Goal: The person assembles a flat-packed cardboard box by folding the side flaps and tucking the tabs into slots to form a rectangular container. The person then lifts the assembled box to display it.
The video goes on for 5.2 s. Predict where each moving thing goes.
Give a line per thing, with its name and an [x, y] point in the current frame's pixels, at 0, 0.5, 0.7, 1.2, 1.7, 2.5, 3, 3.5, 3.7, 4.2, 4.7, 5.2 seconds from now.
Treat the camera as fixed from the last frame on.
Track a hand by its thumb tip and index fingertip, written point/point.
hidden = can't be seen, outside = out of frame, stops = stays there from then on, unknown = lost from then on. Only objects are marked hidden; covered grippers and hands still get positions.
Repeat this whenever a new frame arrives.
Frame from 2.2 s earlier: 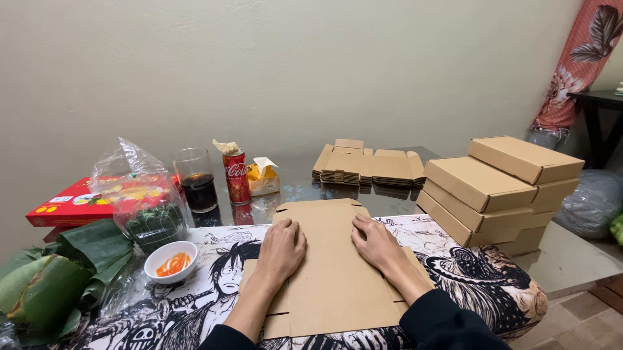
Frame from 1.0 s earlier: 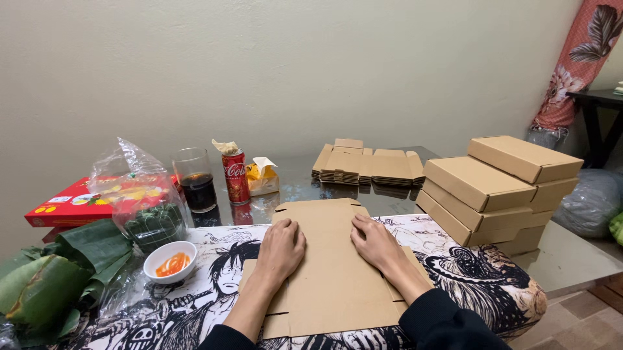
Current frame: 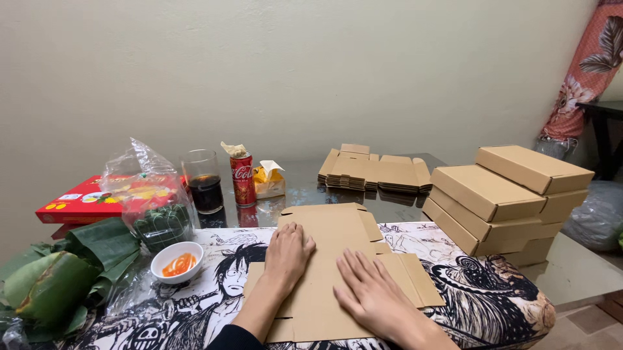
flat unfolded cardboard box blank: [334, 266] [337, 263] [337, 261] [336, 260] [344, 245] [392, 174] [333, 201] [334, 193] [334, 190] [329, 187] [325, 184] [323, 182]
left hand: [308, 238]/[301, 236] [304, 249]/[298, 248] [286, 262]/[280, 251] [276, 277]/[273, 257] [269, 257]/[279, 231] [297, 293]/[302, 258] [291, 281]/[298, 286] [298, 289]/[300, 277] [294, 285]/[297, 275] [284, 277]/[287, 267] [283, 276]/[284, 285] [279, 273]/[280, 268]
right hand: [336, 291]/[338, 259] [350, 286]/[344, 258] [344, 304]/[341, 269] [339, 338]/[334, 290] [379, 279]/[352, 260] [431, 231]/[430, 232] [383, 252]/[382, 243] [382, 257]/[378, 250] [380, 259]/[375, 252] [388, 252]/[385, 251] [379, 256]/[373, 255] [374, 259]/[374, 256]

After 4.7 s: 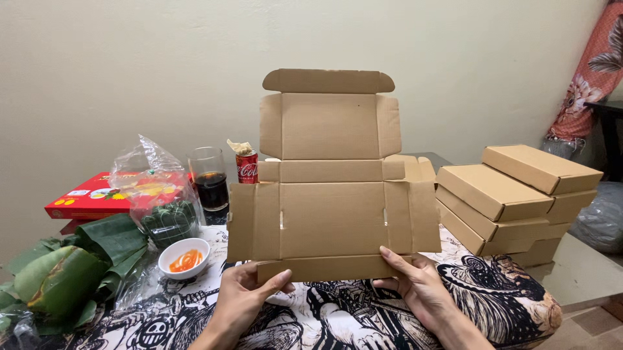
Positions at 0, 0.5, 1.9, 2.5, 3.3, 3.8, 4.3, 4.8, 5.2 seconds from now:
left hand: [290, 273]/[290, 283] [286, 271]/[287, 265] [286, 271]/[285, 261] [287, 273]/[287, 264] [287, 273]/[286, 263] [287, 272]/[288, 267] stops
right hand: [385, 254]/[379, 254] [380, 257]/[380, 255] [380, 256]/[379, 252] [379, 257]/[379, 254] [379, 256]/[379, 254] [378, 256]/[395, 264] [379, 257]/[377, 253] stops

